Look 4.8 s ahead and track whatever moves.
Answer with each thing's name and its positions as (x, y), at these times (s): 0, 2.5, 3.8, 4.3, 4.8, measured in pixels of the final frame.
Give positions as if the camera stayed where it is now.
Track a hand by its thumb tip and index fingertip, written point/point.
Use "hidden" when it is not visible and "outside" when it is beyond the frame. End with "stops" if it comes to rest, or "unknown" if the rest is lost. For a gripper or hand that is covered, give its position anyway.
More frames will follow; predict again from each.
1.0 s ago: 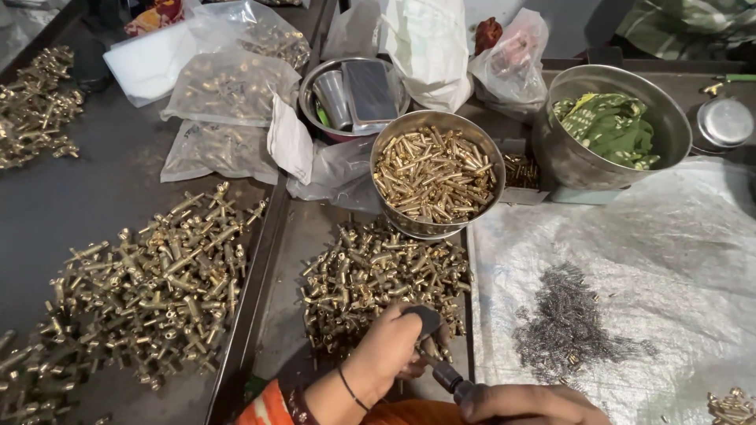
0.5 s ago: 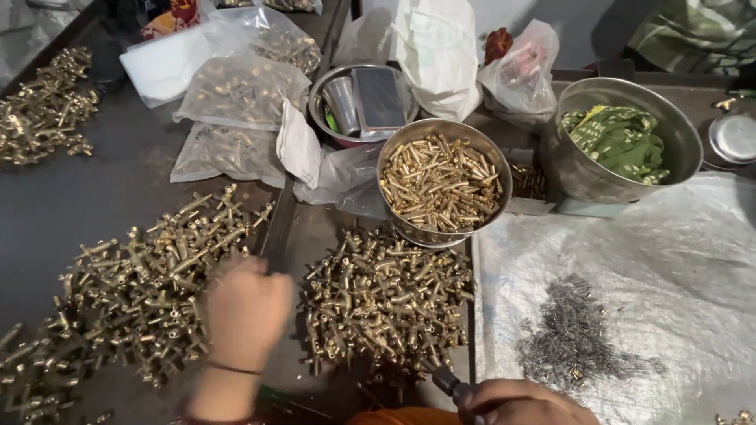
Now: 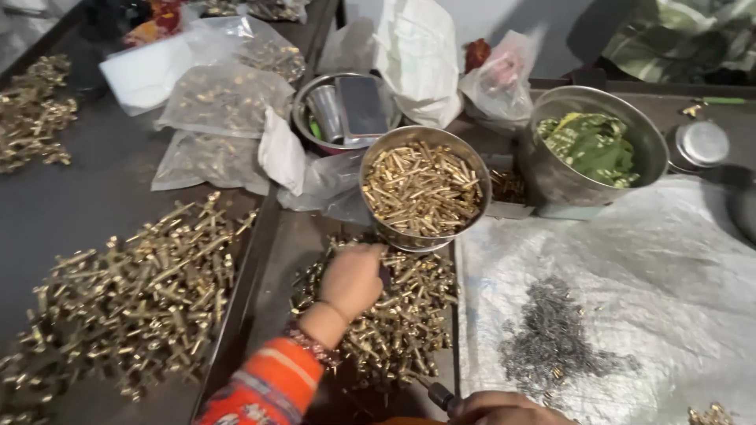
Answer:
grey electric rotary tool: (455, 406) (447, 387) (464, 414) (459, 413) (455, 412)
left hand: (368, 271)/(378, 253) (373, 257)/(387, 245) (399, 323)/(422, 357) (417, 346)/(430, 373) (221, 285)/(205, 274)
right hand: (494, 423)/(478, 422) outside outside unknown

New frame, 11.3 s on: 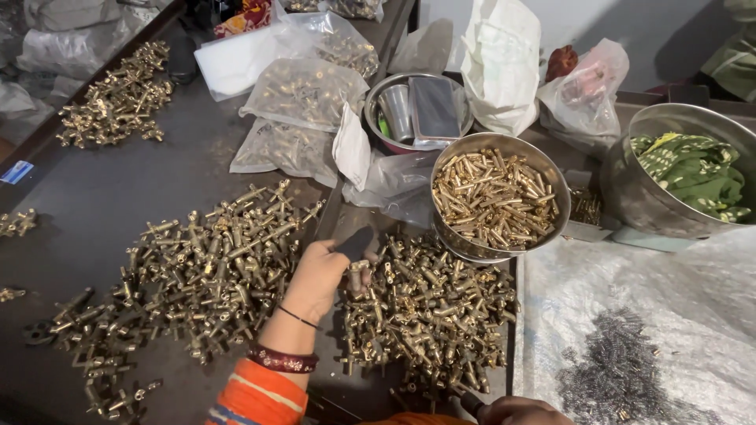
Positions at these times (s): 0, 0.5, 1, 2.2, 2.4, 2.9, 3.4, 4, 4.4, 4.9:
grey electric rotary tool: hidden hidden (476, 408) (479, 407) (477, 407) (481, 406) (478, 406) (478, 408) (475, 414) outside
brass valve fitting: hidden hidden hidden hidden hidden hidden (359, 282) (396, 293) (399, 350) (441, 383)
left hand: (359, 248)/(371, 256) (339, 254)/(366, 271) (321, 257)/(356, 270) (335, 243)/(344, 233) (348, 267)/(351, 253) (344, 280)/(344, 272) (343, 282)/(351, 266) (378, 288)/(386, 284) (394, 314)/(401, 306) (445, 344)/(469, 371)

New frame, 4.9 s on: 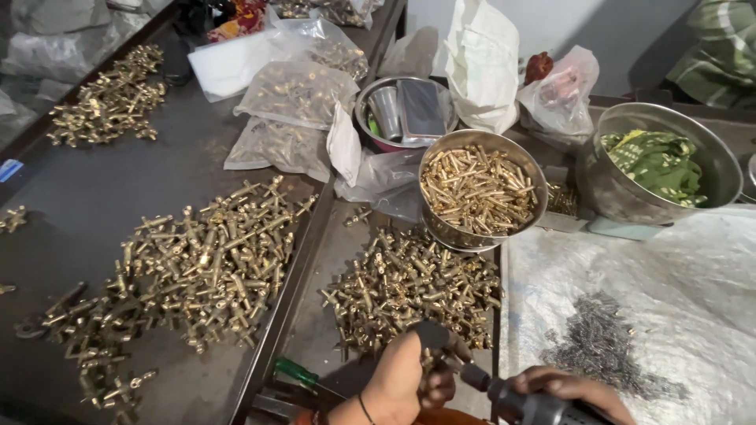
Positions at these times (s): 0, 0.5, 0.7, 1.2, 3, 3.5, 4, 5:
grey electric rotary tool: (526, 405) (517, 403) (498, 396) (489, 394) hidden hidden (474, 384) (539, 398)
brass valve fitting: (358, 216) (358, 216) (358, 216) (358, 216) (345, 206) (364, 170) stops
brass valve fitting: (430, 360) (435, 346) (435, 344) (434, 345) hidden hidden hidden hidden
brass valve fitting: hidden hidden hidden hidden hidden hidden (371, 248) (430, 347)
left hand: (434, 323)/(456, 348) (433, 302)/(459, 344) (432, 310)/(454, 338) (428, 315)/(451, 321) (355, 224)/(349, 212) (361, 231)/(362, 224) (373, 246)/(380, 244) (433, 313)/(453, 330)
right hand: (592, 411)/(564, 386) (573, 411)/(549, 393) (548, 413)/(532, 402) (531, 420)/(521, 415) unknown

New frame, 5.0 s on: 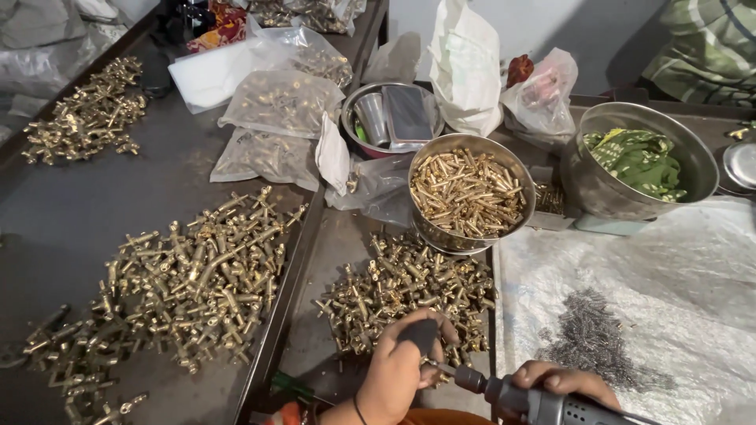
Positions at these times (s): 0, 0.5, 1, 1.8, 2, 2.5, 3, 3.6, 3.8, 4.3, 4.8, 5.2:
grey electric rotary tool: (534, 405) (522, 410) (504, 419) (479, 424) (475, 423) (480, 410) (497, 389) (539, 393) (539, 404) (488, 420) (478, 423) (466, 411)
brass valve fitting: (424, 359) (420, 373) (416, 379) (419, 386) (416, 385) hidden hidden hidden hidden hidden hidden hidden
brass valve fitting: hidden hidden hidden hidden hidden hidden (368, 304) (428, 352) (430, 359) (428, 380) hidden hidden
left hand: (426, 324)/(446, 340) (421, 348)/(440, 348) (415, 353)/(434, 352) (414, 354)/(435, 359) (406, 348)/(427, 354) (326, 293)/(321, 273) (363, 300)/(374, 286) (430, 319)/(444, 343) (427, 324)/(440, 347) (433, 350)/(449, 368) (332, 326)/(334, 327) (388, 325)/(387, 301)
right hand: (579, 406)/(556, 380) (564, 411)/(540, 392) (559, 418)/(537, 403) outside outside outside/(515, 419) (533, 404)/(514, 387) (575, 398)/(545, 371) (578, 404)/(548, 381) outside outside outside

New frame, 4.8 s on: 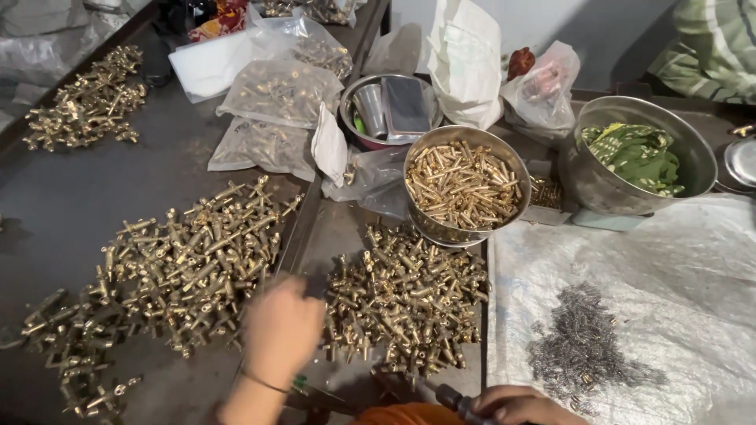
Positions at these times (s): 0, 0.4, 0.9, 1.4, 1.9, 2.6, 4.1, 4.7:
grey electric rotary tool: (468, 407) (457, 396) (511, 392) (516, 406) (521, 406) (508, 399) stops
brass valve fitting: hidden (385, 297) (417, 346) (413, 346) (409, 350) (430, 336) (476, 348) (467, 348)
left hand: (327, 310)/(329, 311) (383, 312)/(383, 288) (421, 319)/(422, 323) (413, 311)/(428, 337) (411, 316)/(430, 332) (434, 317)/(449, 308) (488, 329)/(505, 343) (482, 325)/(498, 342)
right hand: outside/(501, 416) outside/(479, 419) (556, 401)/(521, 378) (561, 412)/(528, 392) (557, 403)/(536, 377) (512, 388)/(503, 357) (712, 405)/(703, 396) outside

